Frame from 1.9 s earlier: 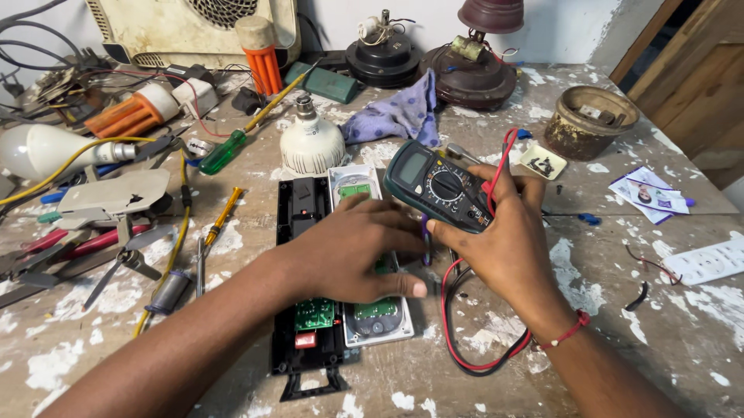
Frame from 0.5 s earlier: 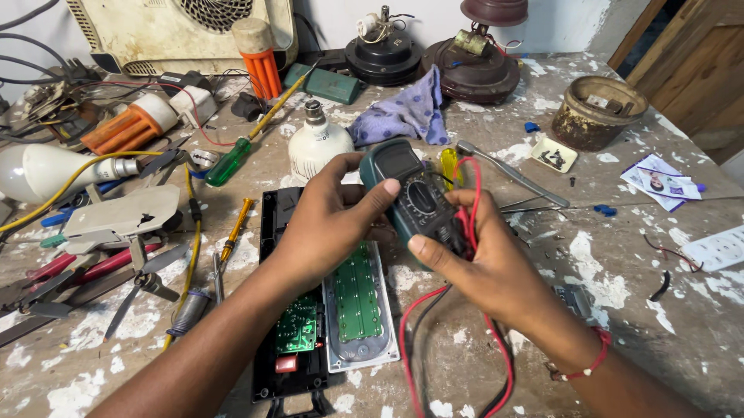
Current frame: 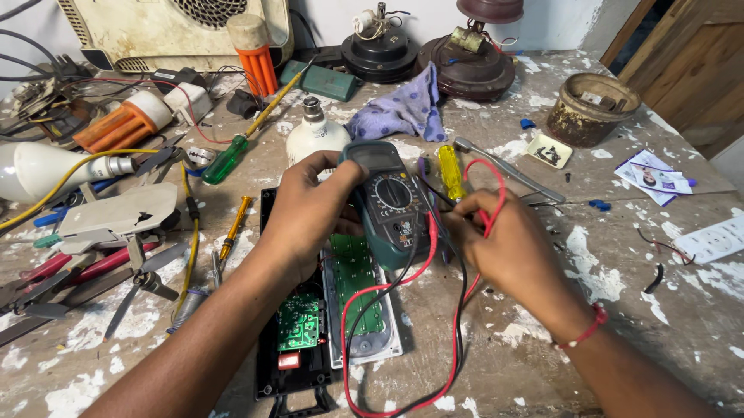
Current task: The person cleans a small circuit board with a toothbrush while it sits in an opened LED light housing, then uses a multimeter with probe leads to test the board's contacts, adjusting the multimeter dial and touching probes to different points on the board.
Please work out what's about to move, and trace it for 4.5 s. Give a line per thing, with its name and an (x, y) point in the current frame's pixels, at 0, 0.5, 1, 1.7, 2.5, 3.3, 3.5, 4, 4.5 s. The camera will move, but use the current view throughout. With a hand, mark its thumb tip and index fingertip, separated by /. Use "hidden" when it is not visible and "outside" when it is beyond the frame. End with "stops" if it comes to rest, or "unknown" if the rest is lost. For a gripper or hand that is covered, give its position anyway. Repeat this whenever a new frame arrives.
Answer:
dark green digital multimeter: (391, 200) (415, 230) (416, 228) (429, 245) (432, 257) stops
purple dotted cloth: (401, 113) (401, 113) (401, 113) (401, 113) (401, 113) (393, 116) (391, 115) (410, 115) (389, 185)
left hand: (359, 169)/(363, 172) (396, 204)/(386, 172) (402, 210)/(382, 171) (408, 225)/(391, 211) (381, 202)/(368, 198) (369, 205)/(354, 179) (363, 202)/(339, 156) (377, 176)/(337, 136) (380, 184)/(390, 177)
right hand: (459, 226)/(463, 213) (475, 220)/(489, 211) (446, 219)/(453, 220) (471, 218)/(481, 212) (461, 239)/(483, 183) (413, 137)/(430, 119) (417, 127)/(419, 118) (446, 62)/(447, 80) (391, 177)/(397, 162)

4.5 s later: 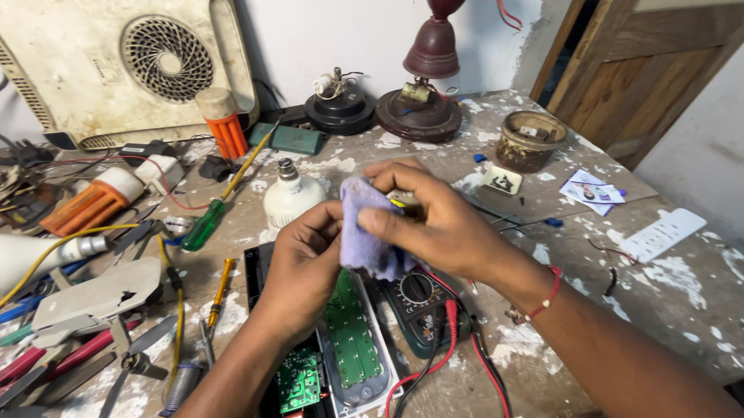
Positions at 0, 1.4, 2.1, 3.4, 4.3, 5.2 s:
purple dotted cloth: (369, 230) (392, 253) (414, 278) (431, 252) (458, 284) (425, 298)
left hand: (359, 229)/(367, 220) (401, 297)/(376, 250) (392, 312)/(377, 255) (405, 308)/(383, 245) (403, 308)/(382, 246) (397, 306)/(381, 245)
right hand: (369, 223)/(373, 207) (421, 282)/(382, 268) (453, 290)/(404, 292) (477, 272)/(429, 275) (496, 295)/(443, 305) (483, 312)/(432, 327)

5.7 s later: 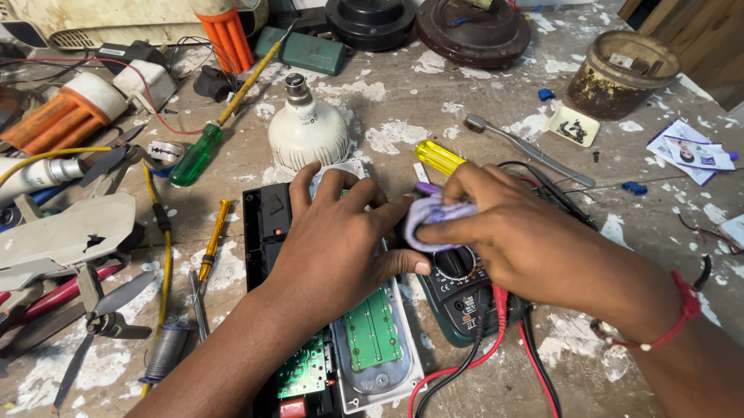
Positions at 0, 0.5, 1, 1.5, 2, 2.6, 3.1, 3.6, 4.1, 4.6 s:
purple dotted cloth: (439, 221) (489, 207) (499, 108) (386, 97) (404, 104) stops
red and black probe leads: (560, 200) (560, 200) (560, 200) (560, 200) (560, 200) (558, 234) (548, 217) (532, 214) (543, 199) (543, 199)
left hand: (426, 275)/(409, 202) (429, 276)/(404, 203) (427, 271)/(402, 204) (426, 274)/(400, 205) (417, 271)/(396, 205) (409, 271)/(390, 206) (413, 272)/(392, 206) (418, 273)/(395, 205) stops
right hand: (482, 238)/(415, 225) (526, 224)/(466, 213) (499, 87)/(523, 49) (381, 106)/(386, 55) (541, 142)/(527, 136) (514, 209)/(538, 190) (516, 181)/(524, 156) (479, 198)/(488, 181) (443, 263)/(463, 248) (446, 263)/(462, 243)

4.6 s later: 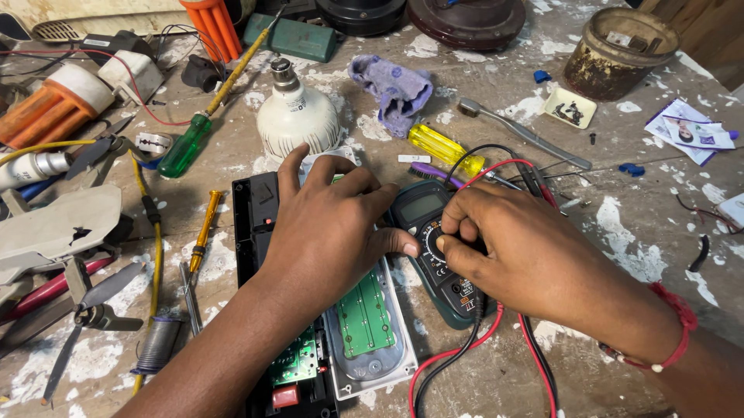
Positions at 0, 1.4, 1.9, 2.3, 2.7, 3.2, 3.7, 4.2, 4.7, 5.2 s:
dark green digital multimeter: (445, 251) (427, 248) (438, 250) (448, 251) (446, 248) (444, 250) (443, 250) (450, 247) (454, 247) (447, 248)
left hand: (413, 255)/(390, 196) (383, 257)/(362, 198) (399, 260)/(367, 205) (411, 258)/(381, 203) (410, 259)/(381, 205) (406, 252)/(381, 205) (410, 247)/(385, 209) (417, 242)/(388, 210) (420, 241)/(393, 204) (412, 244)/(388, 209)
right hand: (442, 249)/(458, 229) (431, 265)/(432, 238) (455, 254)/(461, 246) (451, 260)/(468, 247) (446, 259)/(461, 244) (447, 259)/(458, 244) (448, 257)/(459, 237) (461, 249)/(459, 227) (462, 252)/(474, 232) (463, 254)/(473, 237)

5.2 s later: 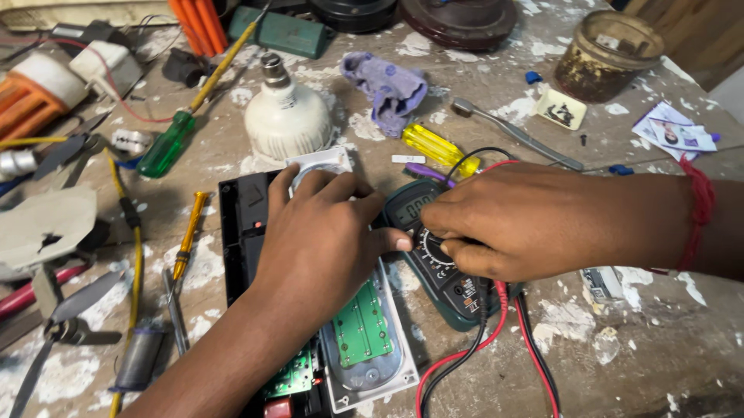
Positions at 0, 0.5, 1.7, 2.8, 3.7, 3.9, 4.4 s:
left hand: (406, 246)/(381, 210) (385, 250)/(359, 207) (415, 249)/(387, 211) (414, 251)/(388, 213) (403, 234)/(374, 215) (398, 236)/(381, 216) (417, 280)/(390, 216)
right hand: (457, 256)/(467, 238) (443, 260)/(455, 252) (463, 263)/(456, 243) (472, 266)/(458, 248) (450, 249)/(466, 228) (450, 255)/(460, 227) (447, 258)/(435, 235)

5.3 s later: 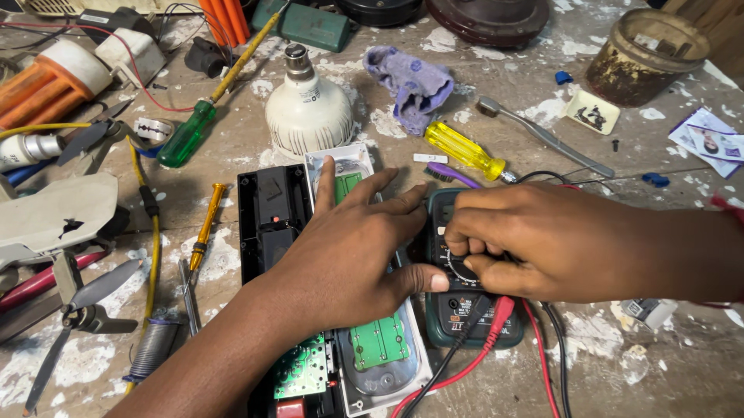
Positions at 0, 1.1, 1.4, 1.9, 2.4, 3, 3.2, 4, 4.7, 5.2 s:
red and black probe leads: hidden (603, 242) (603, 242) (603, 242) (603, 242) (599, 246) (614, 243) (645, 148) (564, 98) (401, 219)
left hand: (443, 293)/(423, 221) (446, 294)/(422, 220) (443, 292)/(419, 220) (448, 300)/(424, 218) (443, 298)/(419, 221) (436, 273)/(425, 198) (395, 182)/(380, 155) (317, 117)/(306, 120) (374, 140)/(328, 68) (427, 213)/(393, 109)
right hand: (485, 276)/(469, 253) (537, 251)/(530, 231) (509, 260)/(499, 233) (528, 231)/(514, 200) (549, 212)/(536, 195) (578, 236)/(611, 238) (583, 229)/(606, 235) (626, 106)/(595, 101) (639, 14)/(506, 50) (465, 120)/(375, 138)

